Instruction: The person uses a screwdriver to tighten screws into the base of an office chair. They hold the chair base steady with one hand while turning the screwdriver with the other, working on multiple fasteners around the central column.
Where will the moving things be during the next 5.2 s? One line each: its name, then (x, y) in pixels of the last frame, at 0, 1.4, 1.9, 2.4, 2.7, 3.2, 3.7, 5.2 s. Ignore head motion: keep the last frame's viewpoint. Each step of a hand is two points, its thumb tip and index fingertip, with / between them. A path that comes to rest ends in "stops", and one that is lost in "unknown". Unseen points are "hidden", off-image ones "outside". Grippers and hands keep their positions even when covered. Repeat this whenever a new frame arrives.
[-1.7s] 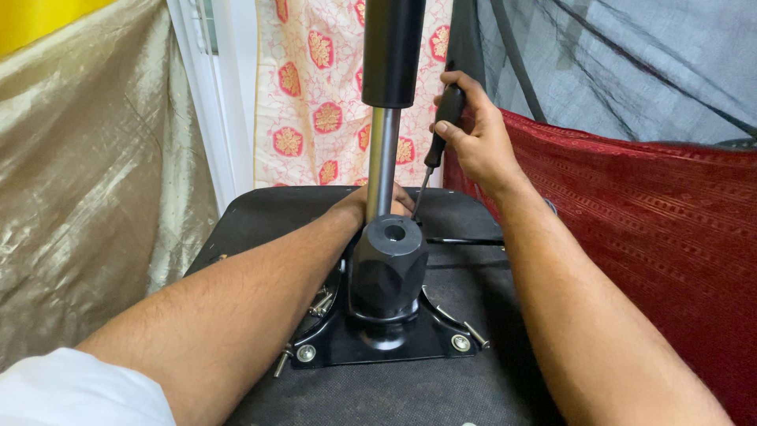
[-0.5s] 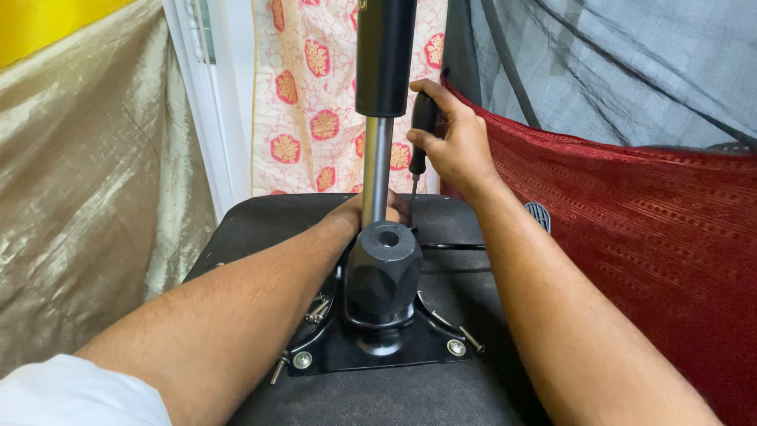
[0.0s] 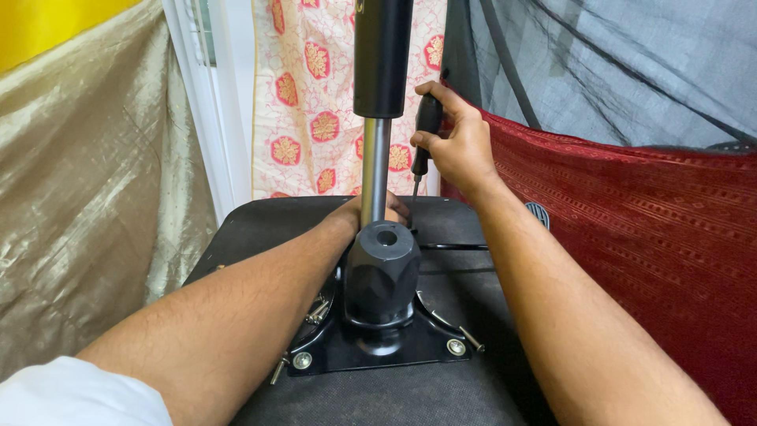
right hand: (413, 141)/(418, 90) (425, 137)/(427, 94) (433, 135)/(449, 94) (418, 135)/(414, 97) (404, 134)/(403, 86) (402, 136)/(407, 91) (424, 137)/(438, 95) (423, 132)/(448, 92)

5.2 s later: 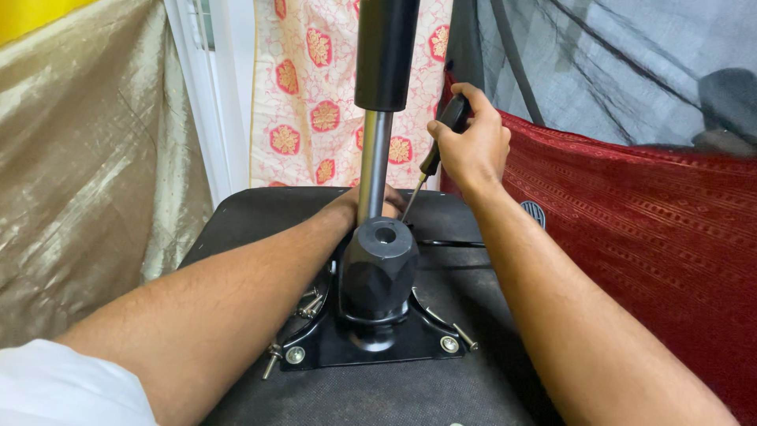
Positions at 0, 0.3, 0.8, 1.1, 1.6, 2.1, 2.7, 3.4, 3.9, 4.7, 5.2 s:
black-handled flathead screwdriver: (434, 155) (421, 155) (441, 128) (454, 109) (525, 93) (569, 131) (667, 214) outside outside outside (727, 289)
silver screw: (270, 366) (270, 366) (270, 366) (270, 366) (266, 357) (262, 350) (359, 330) (646, 417) (643, 411) outside outside
left hand: (405, 220)/(409, 215) (393, 223)/(397, 215) (260, 201)/(285, 193) (263, 245)/(287, 234) (271, 367)/(276, 343) (270, 375)/(271, 354) (357, 347)/(357, 322) outside/(660, 402) (635, 424)/(645, 398) outside/(641, 421) outside/(650, 378)
right hand: (430, 127)/(457, 86) (415, 128)/(430, 82) (415, 115)/(407, 105) (448, 56)/(447, 60) (548, 3)/(541, 46) (584, 42)/(565, 70) (699, 129)/(631, 112) outside outside outside outside/(728, 193)

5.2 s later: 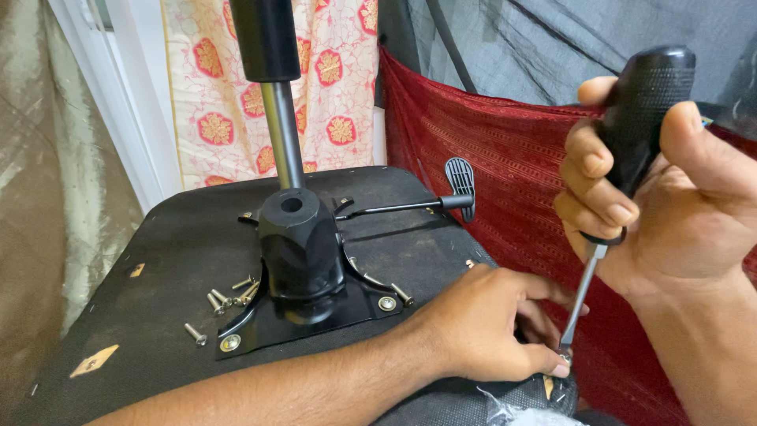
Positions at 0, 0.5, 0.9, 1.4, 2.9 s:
black-handled flathead screwdriver: (612, 211) (623, 227) (613, 233) (593, 236) (626, 228)
left hand: (559, 371)/(570, 312) (565, 368)/(574, 342) (568, 371)/(564, 353) (599, 373)/(581, 354) (573, 399)/(562, 378)
right hand: (706, 112)/(604, 117) (741, 133)/(621, 139) (731, 144)/(615, 146) (658, 153)/(625, 69) (686, 156)/(680, 60)

